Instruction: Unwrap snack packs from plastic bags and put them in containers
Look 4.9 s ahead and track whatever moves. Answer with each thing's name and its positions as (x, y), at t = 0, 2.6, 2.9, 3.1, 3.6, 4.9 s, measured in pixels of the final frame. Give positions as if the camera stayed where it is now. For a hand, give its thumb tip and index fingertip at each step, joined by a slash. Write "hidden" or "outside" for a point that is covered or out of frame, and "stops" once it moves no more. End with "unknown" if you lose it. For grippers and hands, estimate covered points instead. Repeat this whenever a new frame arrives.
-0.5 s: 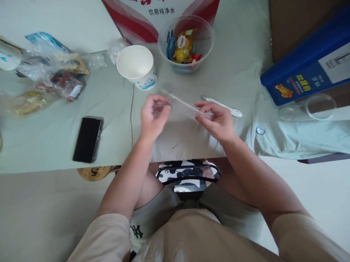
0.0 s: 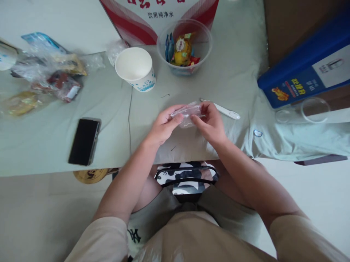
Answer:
clear plastic bag: (116, 49) (122, 51) (91, 32) (150, 78) (203, 114) (175, 105)
red and white snack pack: (117, 50) (123, 50) (95, 33) (154, 78) (204, 114) (174, 106)
left hand: (185, 114)/(187, 107) (137, 67)/(121, 53) (94, 31)/(89, 34) (146, 79)/(149, 77) (198, 123)/(185, 108) (169, 102)/(168, 99)
right hand: (190, 115)/(195, 109) (182, 121)/(181, 126) (182, 121)/(182, 126) (185, 120)/(182, 116) (198, 107)/(201, 106) (219, 111)/(218, 108)

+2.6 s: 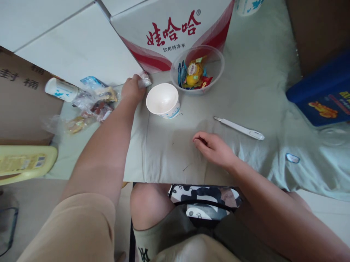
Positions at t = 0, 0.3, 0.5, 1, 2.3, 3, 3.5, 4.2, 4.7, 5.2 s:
clear plastic bag: (143, 80) (120, 75) (161, 111) (216, 138) (187, 129) (200, 136) (194, 129) (200, 137) (200, 136) (193, 140)
red and white snack pack: (144, 79) (122, 75) (164, 111) (216, 137) (186, 128) (199, 134) (192, 126) (198, 135) (200, 135) (199, 141)
white utility knife: (240, 128) (240, 128) (240, 128) (240, 128) (238, 125) (221, 143) (209, 137) (234, 128) stops
left hand: (155, 90)/(143, 80) (122, 73)/(119, 75) (158, 112)/(162, 105) (212, 146)/(199, 127) (181, 125)/(181, 120) (192, 137)/(194, 122) (201, 141)/(186, 116) (202, 142)/(191, 122) (192, 139)/(191, 136) (174, 131)/(176, 134)
right hand: (195, 141)/(195, 145) (195, 142)/(195, 146) (197, 143)/(195, 136) (211, 129)/(215, 126) (238, 129)/(237, 125) (219, 145)/(214, 143) (206, 141)/(205, 143) (234, 131)/(233, 129) (212, 145)/(207, 130) (214, 144)/(207, 129)

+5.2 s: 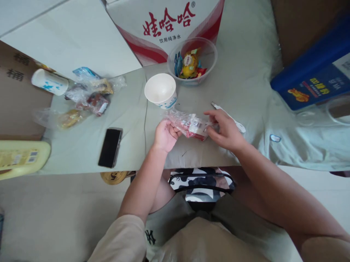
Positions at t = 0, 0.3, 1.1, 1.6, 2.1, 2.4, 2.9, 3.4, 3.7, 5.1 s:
clear plastic bag: (190, 124) (195, 125) (192, 128) (196, 136) (194, 139) (190, 142) (196, 138) (188, 140) (180, 143) (189, 142)
red and white snack pack: (195, 127) (199, 127) (200, 127) (197, 131) (197, 129) (207, 130) (223, 84) (206, 53) stops
left hand: (172, 118)/(173, 121) (172, 123)/(172, 120) (165, 115)/(165, 127) (181, 144)/(172, 134) (186, 134)/(184, 134) (180, 118)/(174, 121) (177, 118)/(172, 122) (178, 116)/(174, 118) (175, 122)/(172, 126) (181, 120)/(179, 125)
right hand: (209, 129)/(202, 115) (226, 120)/(225, 120) (216, 136)/(213, 142) (215, 147)/(211, 146) (206, 139)/(200, 124) (199, 136)/(195, 125) (214, 78)/(214, 83) (201, 31)/(207, 26) (195, 120)/(193, 98) unknown

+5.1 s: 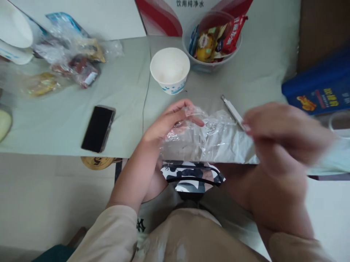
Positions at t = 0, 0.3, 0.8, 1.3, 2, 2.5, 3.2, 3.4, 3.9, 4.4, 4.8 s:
clear plastic bag: (200, 135) (191, 125) (195, 130) (205, 124) (209, 114) (208, 109) (202, 112) (209, 113) (214, 112) (209, 110) (208, 114)
left hand: (196, 108)/(189, 114) (177, 101)/(171, 106) (180, 104)/(177, 109) (167, 84)/(177, 95) (173, 98)/(164, 88) (163, 87)/(159, 86) (165, 97)/(160, 92) (173, 112)/(167, 88) (173, 107)/(170, 97) (166, 98)/(165, 97) (163, 98)/(161, 104)

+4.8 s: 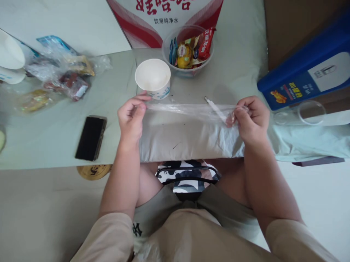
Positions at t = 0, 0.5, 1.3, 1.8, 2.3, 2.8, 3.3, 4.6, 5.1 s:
clear plastic bag: (189, 115) (187, 136) (178, 130) (181, 143) (184, 151) (194, 110) (195, 113) (195, 132) (193, 130)
left hand: (145, 104)/(146, 110) (160, 105)/(157, 114) (156, 101)/(154, 111) (183, 116)/(176, 124) (163, 98)/(181, 111) (189, 116)/(189, 112) (186, 117)/(190, 111) (189, 129)/(187, 102) (176, 109)/(175, 112)
right hand: (235, 106)/(236, 110) (226, 110)/(229, 109) (198, 151)/(201, 154) (185, 149)/(178, 129) (190, 153)/(201, 146) (193, 116)/(200, 117) (198, 121)/(194, 111) (206, 113)/(207, 119) (208, 110)/(211, 118)

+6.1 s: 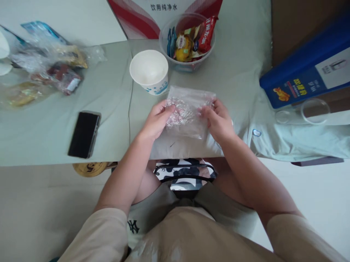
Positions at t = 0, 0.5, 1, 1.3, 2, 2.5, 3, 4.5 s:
clear plastic bag: (189, 113) (184, 110) (187, 111) (184, 113) (176, 109) (184, 114) (188, 110) (188, 113)
left hand: (177, 103)/(176, 106) (171, 98)/(171, 106) (164, 95)/(165, 103) (170, 108)/(164, 102) (180, 108)/(180, 106) (187, 112)/(183, 120) (188, 115)/(185, 120) (190, 118)/(180, 95)
right hand: (199, 106)/(202, 101) (190, 115)/(195, 121) (210, 101)/(204, 109) (197, 108)/(205, 104) (190, 116)/(190, 112) (185, 117)/(189, 116) (184, 116)/(190, 113) (190, 116)/(191, 112)

